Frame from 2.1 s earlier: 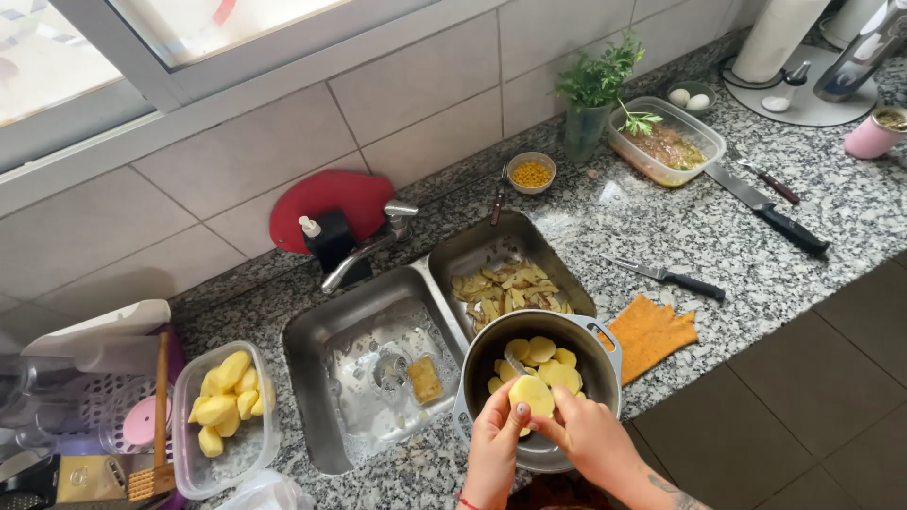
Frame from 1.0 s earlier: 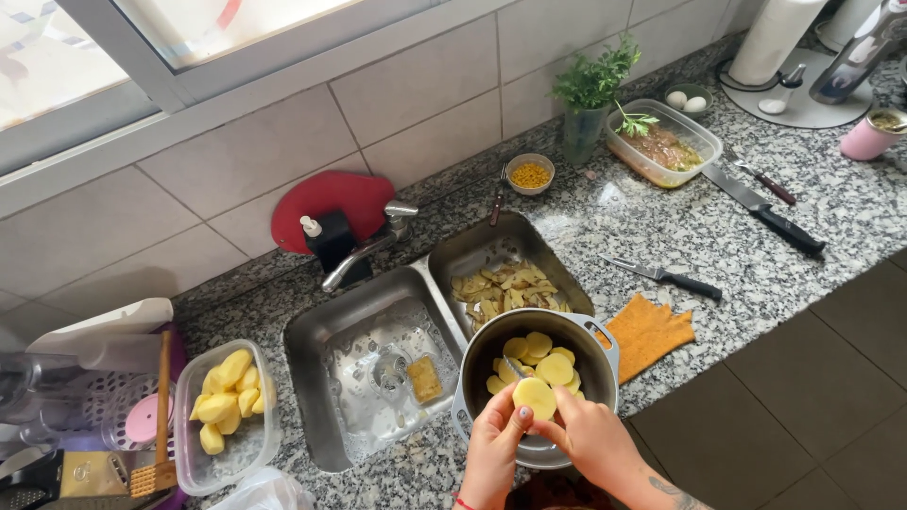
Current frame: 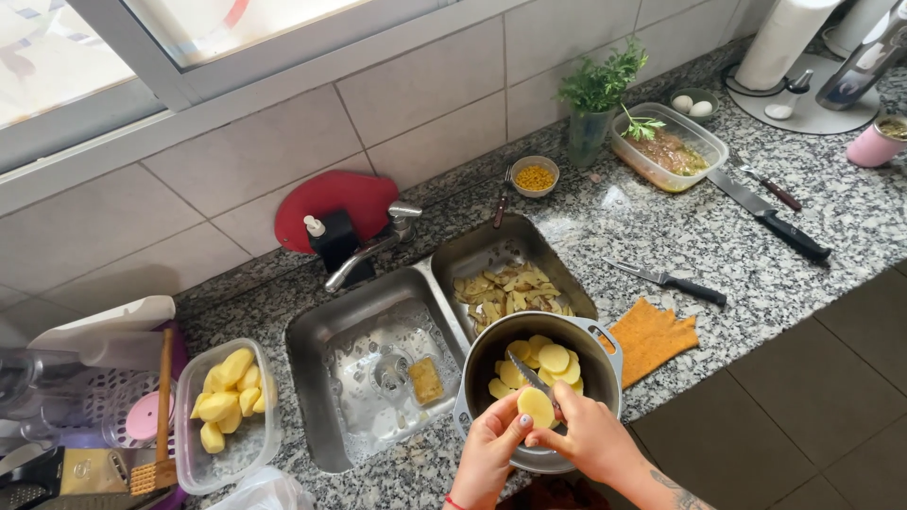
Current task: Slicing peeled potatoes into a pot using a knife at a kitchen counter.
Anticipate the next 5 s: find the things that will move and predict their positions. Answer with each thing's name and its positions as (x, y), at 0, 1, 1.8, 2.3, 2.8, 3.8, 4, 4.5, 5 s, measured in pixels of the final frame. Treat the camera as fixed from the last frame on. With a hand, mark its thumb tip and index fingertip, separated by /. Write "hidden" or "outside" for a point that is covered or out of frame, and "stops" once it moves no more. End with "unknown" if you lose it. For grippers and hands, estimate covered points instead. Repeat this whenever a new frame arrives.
small paring knife: (529, 374) (534, 386) (562, 404) (551, 373) (556, 379) (523, 394) (542, 377) (529, 373) (540, 368)
peeled potato: (217, 407) (217, 407) (217, 407) (217, 407) (222, 408) (537, 400) (535, 403) (537, 401) (530, 397)
left hand: (529, 415)/(532, 389) (522, 401)/(526, 397) (536, 407)/(529, 384) (294, 395)/(286, 382) (244, 409)/(213, 407) (534, 407)/(533, 378) (535, 409)/(533, 378) (534, 406)/(528, 380) (529, 403)/(529, 376)
right hand: (520, 433)/(564, 416) (547, 410)/(540, 437) (564, 384)/(567, 429) (553, 405)/(543, 382) (554, 399)/(549, 408) (546, 418)/(546, 417) (545, 416)/(563, 424) (544, 413)/(557, 419) (545, 399)/(559, 421)

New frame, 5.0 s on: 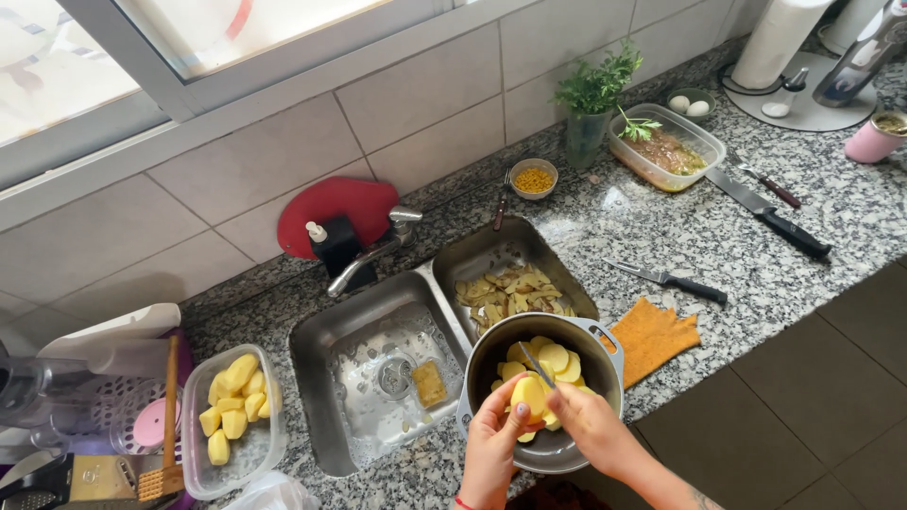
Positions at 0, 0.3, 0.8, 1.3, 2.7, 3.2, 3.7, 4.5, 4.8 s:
small paring knife: (539, 368) (532, 373) (507, 391) (514, 371) (509, 403) (528, 376) (560, 399) (556, 378) (560, 362)
left hand: (528, 403)/(528, 376) (530, 407)/(529, 381) (520, 401)/(518, 377) (529, 407)/(525, 381) (534, 404)/(528, 379) (526, 400)/(525, 397) (533, 403)/(529, 382) (249, 373)/(220, 371) (253, 379)/(236, 373)
right hand: (544, 398)/(559, 421) (534, 422)/(559, 418) (534, 414)/(536, 441) (526, 421)/(553, 417) (528, 422)/(555, 434) (532, 411)/(538, 419) (558, 385)/(558, 420) (567, 385)/(564, 379) (574, 380)/(562, 385)

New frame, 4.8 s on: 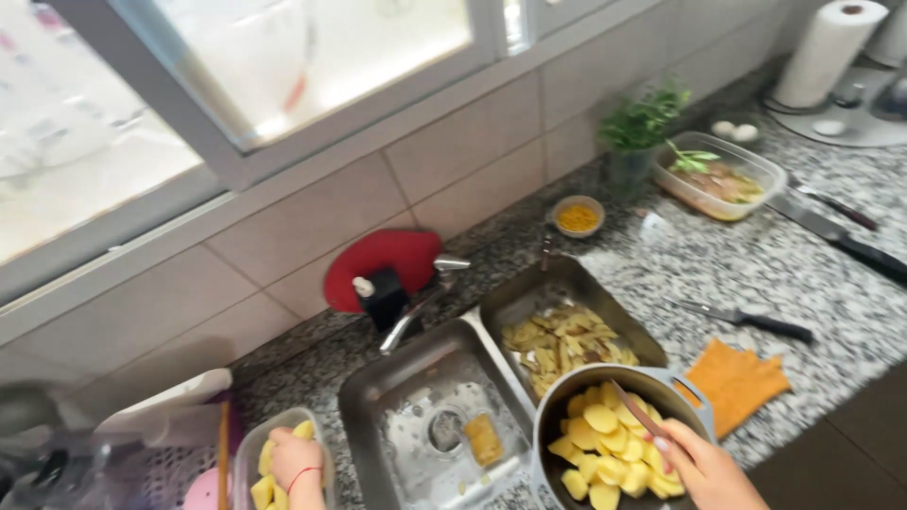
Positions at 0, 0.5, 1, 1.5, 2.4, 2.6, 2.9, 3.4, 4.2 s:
small paring knife: (641, 415) (605, 432) (600, 442) (609, 431) (591, 443) (618, 432) (586, 438) (635, 460) (624, 432)
peeled potato: (300, 432) (611, 474) (645, 479) (638, 474) (631, 465) (634, 474) (629, 469) (634, 464) (642, 474)
left hand: (304, 437)/(287, 432) (593, 467)/(591, 435) (626, 466)/(616, 435) (623, 465)/(608, 436) (613, 461)/(605, 434) (614, 461)/(605, 432) (613, 459)/(600, 432) (615, 464)/(605, 436) (626, 471)/(620, 441)
right hand: (660, 436)/(645, 441) (609, 481)/(640, 482) (634, 473)/(631, 492) (628, 475)/(650, 487) (624, 475)/(635, 497) (619, 478)/(644, 489) (620, 478)/(636, 497) (632, 453)/(650, 496) (626, 477)/(661, 487)

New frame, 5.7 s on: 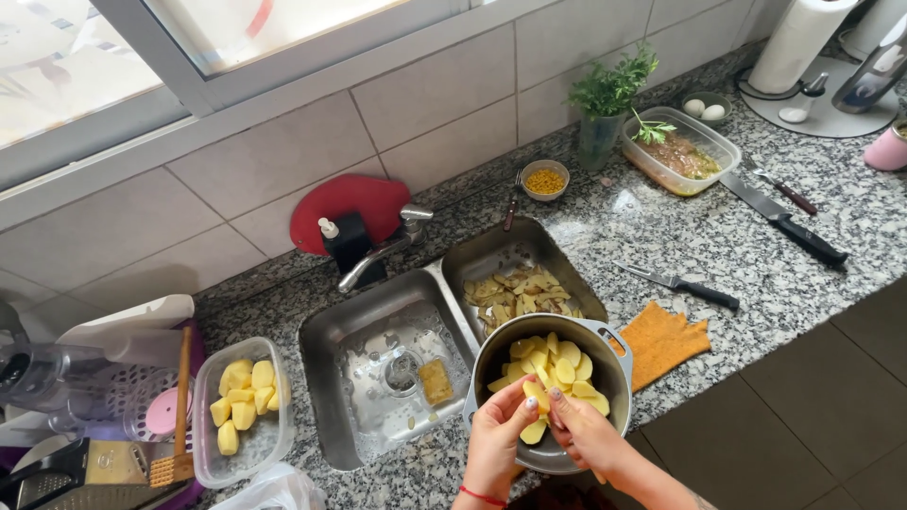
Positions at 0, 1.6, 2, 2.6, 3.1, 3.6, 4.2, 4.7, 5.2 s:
small paring knife: (547, 395) (591, 360) (567, 361) (513, 364) (534, 367) (520, 374) (533, 363) (509, 376) (524, 366)
peeled potato: (264, 399) (264, 399) (262, 401) (441, 379) (537, 389) (547, 389) (542, 392) stops
left hand: (537, 401)/(534, 377) (360, 383)/(366, 393) (265, 407)/(271, 402) (436, 383)/(435, 353) (533, 389)/(530, 365) (537, 385)/(545, 371) (540, 392)/(538, 374) (530, 384)/(532, 382) (532, 391)/(528, 376)
right hand: (551, 387)/(542, 410) (599, 389)/(594, 364) unknown

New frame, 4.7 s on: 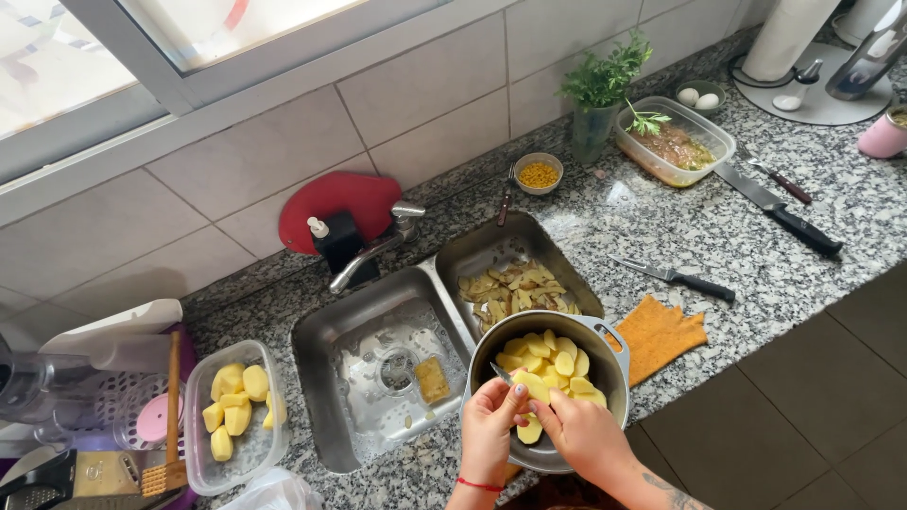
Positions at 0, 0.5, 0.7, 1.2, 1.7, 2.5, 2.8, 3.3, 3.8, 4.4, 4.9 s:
small paring knife: (503, 375) (518, 366) (511, 369) (558, 376) (551, 370) (540, 361) (542, 360) (555, 365) (535, 372) (538, 365) (541, 364)
peeled potato: (255, 382) (255, 382) (255, 382) (255, 382) (257, 379) (411, 376) (528, 391) (549, 402) (546, 402) (543, 401) (536, 395)
left hand: (524, 385)/(526, 382) (526, 391)/(522, 375) (528, 388)/(527, 381) (462, 374)/(445, 345) (250, 392)/(257, 368) (423, 386)/(408, 358) (521, 397)/(526, 369) (547, 411)/(550, 378) (547, 411)/(541, 383) (539, 406)/(539, 378) (531, 401)/(529, 373)
right hand: (535, 406)/(554, 421) (530, 401)/(546, 417) (535, 401)/(531, 392) (564, 370)/(546, 374) unknown

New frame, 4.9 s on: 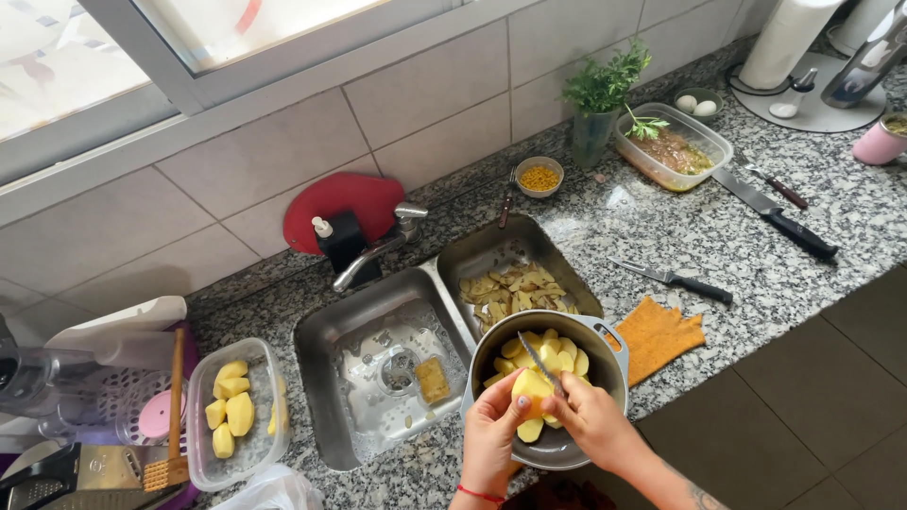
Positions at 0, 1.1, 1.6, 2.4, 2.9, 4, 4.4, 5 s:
small paring knife: (539, 363) (530, 363) (505, 375) (505, 383) (530, 367) (580, 374) (574, 372) (564, 369)
peeled potato: (240, 414) (240, 414) (240, 414) (240, 414) (240, 414) (240, 414) (237, 407) (281, 380)
left hand: (528, 398)/(526, 371) (531, 395)/(528, 370) (524, 388)/(521, 369) (532, 392)/(525, 374) (534, 398)/(528, 375) (363, 368)/(373, 389) (270, 407)/(233, 402) (260, 378)/(278, 369)
right hand: (543, 399)/(562, 410) (527, 409)/(561, 411) (532, 406)/(543, 427) (531, 417)/(552, 422) (524, 415)/(561, 412) (578, 410)/(584, 384) unknown

